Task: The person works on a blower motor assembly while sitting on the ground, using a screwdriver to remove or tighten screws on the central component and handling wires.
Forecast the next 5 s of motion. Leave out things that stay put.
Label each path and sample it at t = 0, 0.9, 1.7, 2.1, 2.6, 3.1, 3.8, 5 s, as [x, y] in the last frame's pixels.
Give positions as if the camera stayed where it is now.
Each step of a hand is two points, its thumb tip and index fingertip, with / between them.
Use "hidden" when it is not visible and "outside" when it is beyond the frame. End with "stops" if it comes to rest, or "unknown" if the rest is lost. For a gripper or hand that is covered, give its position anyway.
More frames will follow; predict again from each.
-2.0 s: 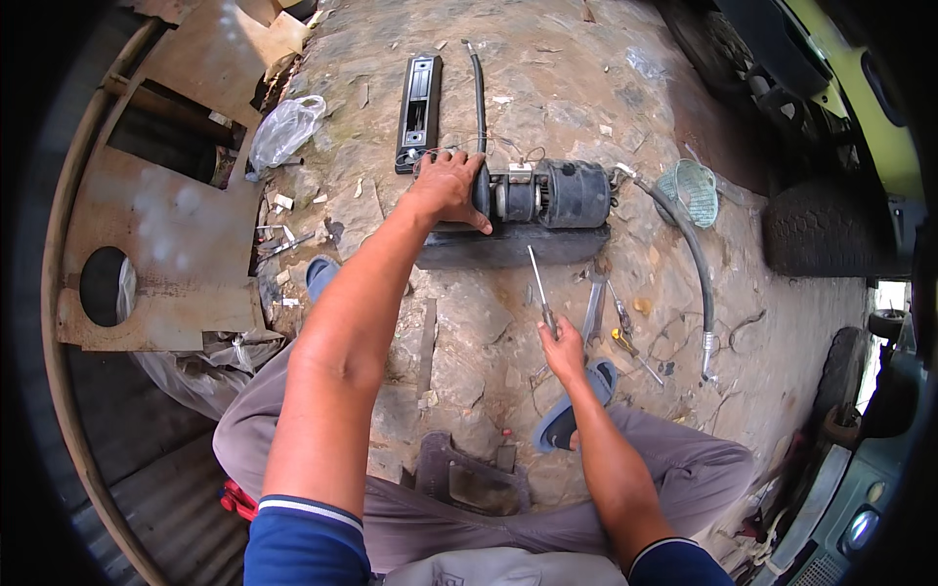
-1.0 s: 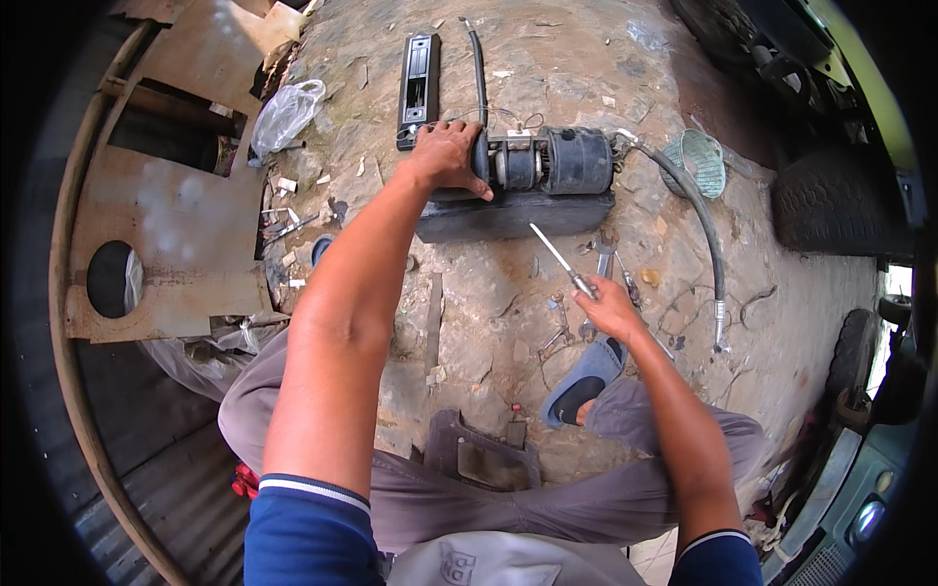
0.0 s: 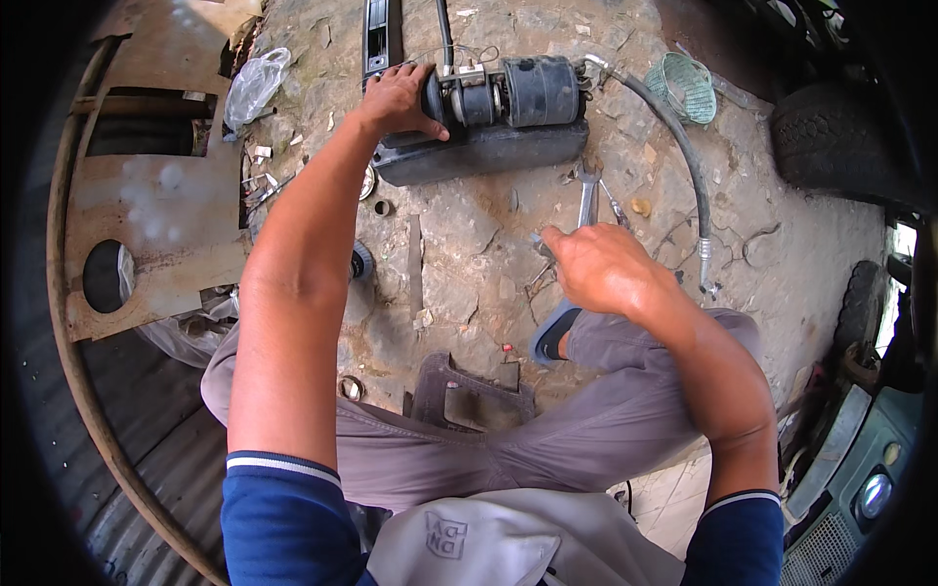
dark-handled screwdriver: [545, 249] [564, 244] hidden hidden hidden hidden hidden [517, 236]
left hand: [439, 138]/[430, 62] [441, 94]/[441, 40] [436, 97]/[436, 42] [438, 98]/[438, 43] [441, 106]/[439, 48] [438, 114]/[435, 52] [435, 115]/[441, 49] [445, 177]/[442, 103]
right hand: [569, 265]/[562, 243] [594, 271]/[592, 252] [589, 263]/[592, 249] [589, 269]/[594, 253] [593, 265]/[589, 257] [590, 266]/[584, 255] [589, 261]/[589, 252] [517, 268]/[521, 269]

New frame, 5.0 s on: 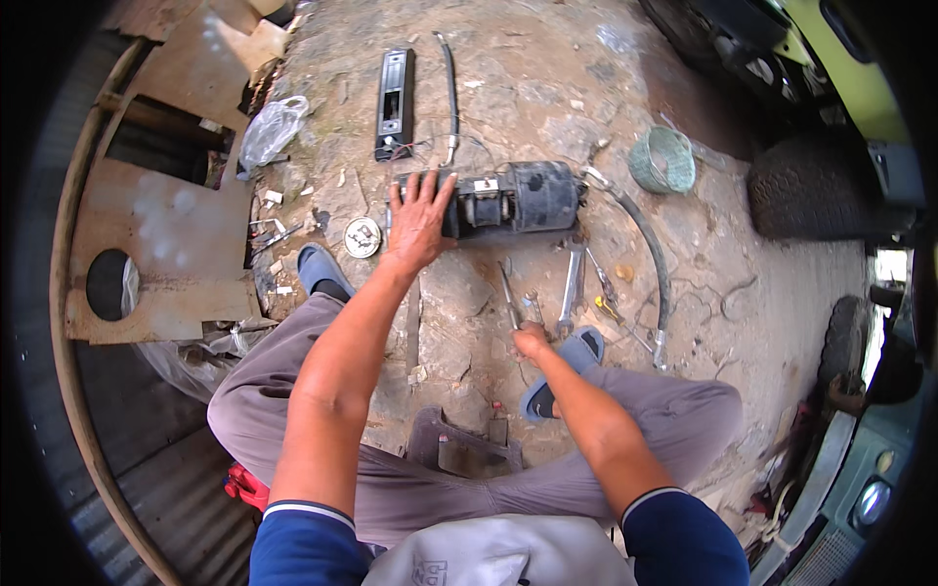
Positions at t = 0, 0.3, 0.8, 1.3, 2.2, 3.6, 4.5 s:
black blower motor assembly: [488, 204] [488, 208] [487, 203] [491, 209] [486, 212] [487, 271] [487, 279]
dark-handled screwdriver: [510, 300] [508, 311] [512, 312] [506, 312] [494, 330] stops
left hand: [450, 243]/[452, 174] [445, 249]/[455, 183] [441, 240]/[457, 180] [446, 247]/[459, 189] [462, 248]/[460, 193] [479, 327]/[469, 310] [475, 344]/[467, 330]
right hand: [508, 330]/[512, 331] [502, 342]/[514, 337] [513, 343]/[522, 336] [499, 346]/[511, 340] [533, 321]/[540, 325] [530, 327]/[533, 331] [530, 370]/[527, 370]

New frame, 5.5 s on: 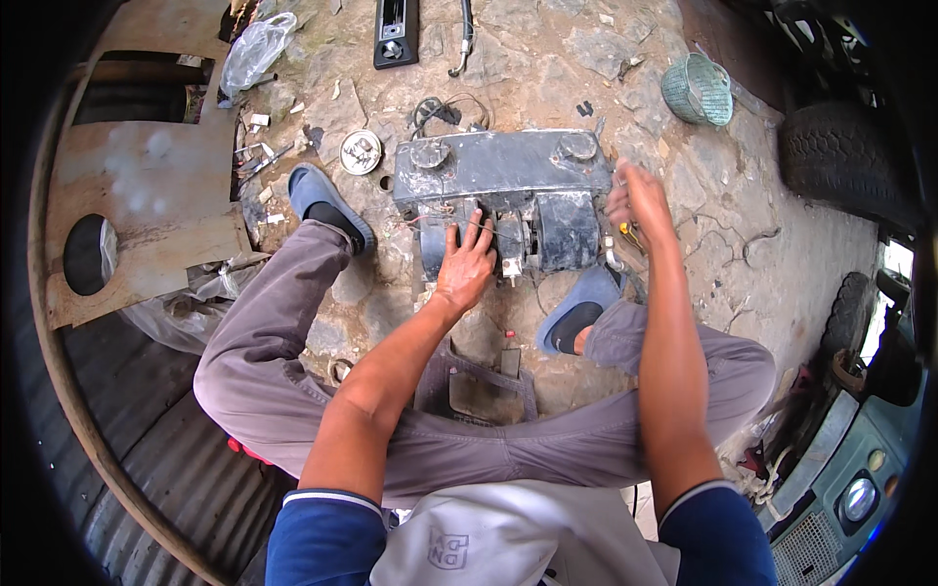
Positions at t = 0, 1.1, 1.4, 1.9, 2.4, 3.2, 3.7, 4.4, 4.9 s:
black blower motor assembly: [503, 198] [494, 196] [499, 183] [502, 146] [496, 150] [500, 151] [494, 154] [512, 143] [510, 143]
yellow-handled screwdriver: [633, 239] [633, 239] [633, 239] [633, 239] [633, 239] [633, 239] [633, 248] [570, 232] [482, 206]
left hand: [487, 269]/[484, 254] [423, 190]/[389, 215] [427, 186]/[394, 201] [433, 140]/[387, 147] [432, 154]/[392, 153] [433, 185]/[419, 184] [408, 232]/[412, 241] [496, 226]/[506, 221] [502, 222]/[512, 216]
right hand: [603, 182]/[609, 192] [590, 170]/[590, 183] [599, 153]/[595, 161] [610, 136]/[603, 142] [579, 179]/[583, 187] [551, 270]/[561, 280] [634, 233]/[629, 241] [615, 230]/[625, 223] [527, 198]/[548, 194]

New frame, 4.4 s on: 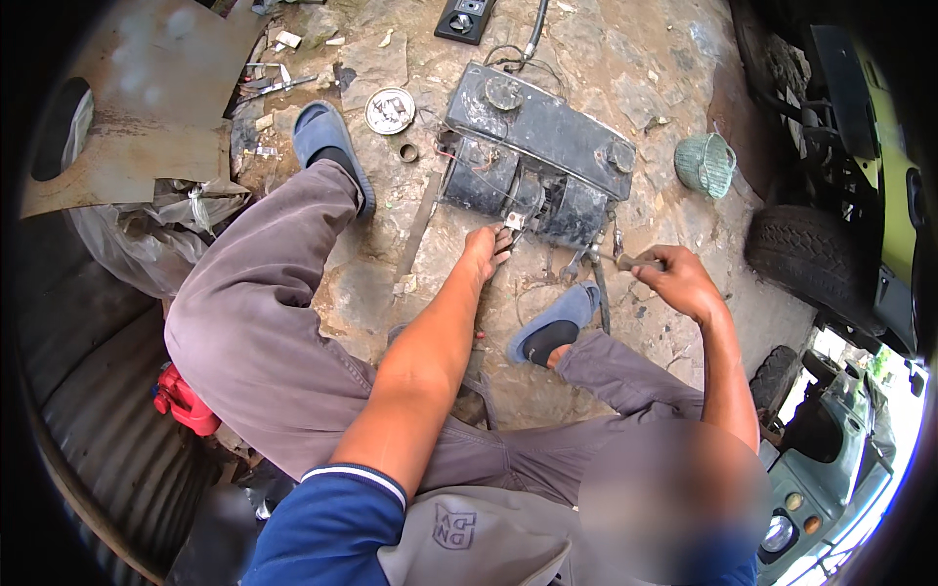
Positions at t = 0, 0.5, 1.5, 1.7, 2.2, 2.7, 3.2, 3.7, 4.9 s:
yellow-handled screwdriver: [616, 259] [546, 210] [532, 201] [532, 201] [539, 205] [539, 205] [544, 207] [540, 206] [495, 198]
left hand: [496, 227]/[505, 224] [502, 225]/[512, 222] [510, 226]/[517, 221] stops
right hand: [640, 266]/[642, 262] [569, 214]/[583, 216] [568, 205]/[584, 210] [569, 207]/[586, 211] [573, 212]/[589, 215] [576, 212]/[591, 223] [575, 212]/[592, 222] [572, 213]/[589, 220] [544, 203]/[552, 217]

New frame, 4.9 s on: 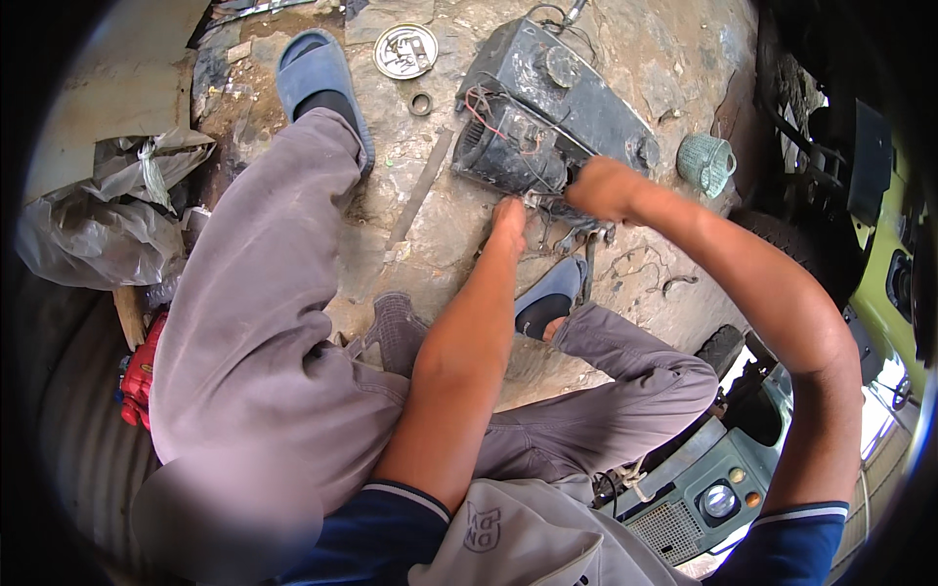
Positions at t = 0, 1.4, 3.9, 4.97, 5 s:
black blower motor assembly: [554, 120] [556, 124] [594, 154] [619, 152] [617, 152]
yellow-handled screwdriver: [561, 199] [580, 215] hidden [638, 240] [638, 240]
left hand: [518, 194]/[526, 190] [525, 199]/[530, 192] [591, 80]/[527, 73] [614, 146]/[621, 99] [614, 146]/[620, 99]
right hand: [585, 196]/[589, 212] [591, 215]/[601, 225] [673, 195]/[638, 197] [623, 217]/[610, 216] [604, 224]/[595, 225]

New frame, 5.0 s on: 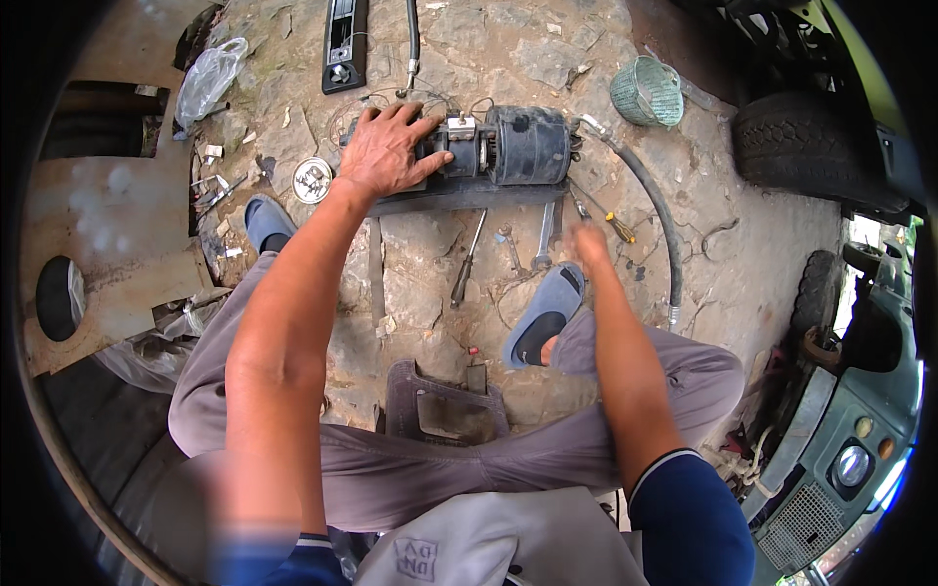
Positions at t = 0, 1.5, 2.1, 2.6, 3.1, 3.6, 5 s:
small metal clip: hidden hidden [485, 167] [460, 126] [460, 124] [457, 127] hidden
right hand: [570, 220]/[567, 226] [513, 283]/[510, 280] [488, 168]/[490, 159] [478, 118]/[477, 115] [473, 119]/[475, 112] [466, 119]/[471, 110] [411, 68]/[407, 97]

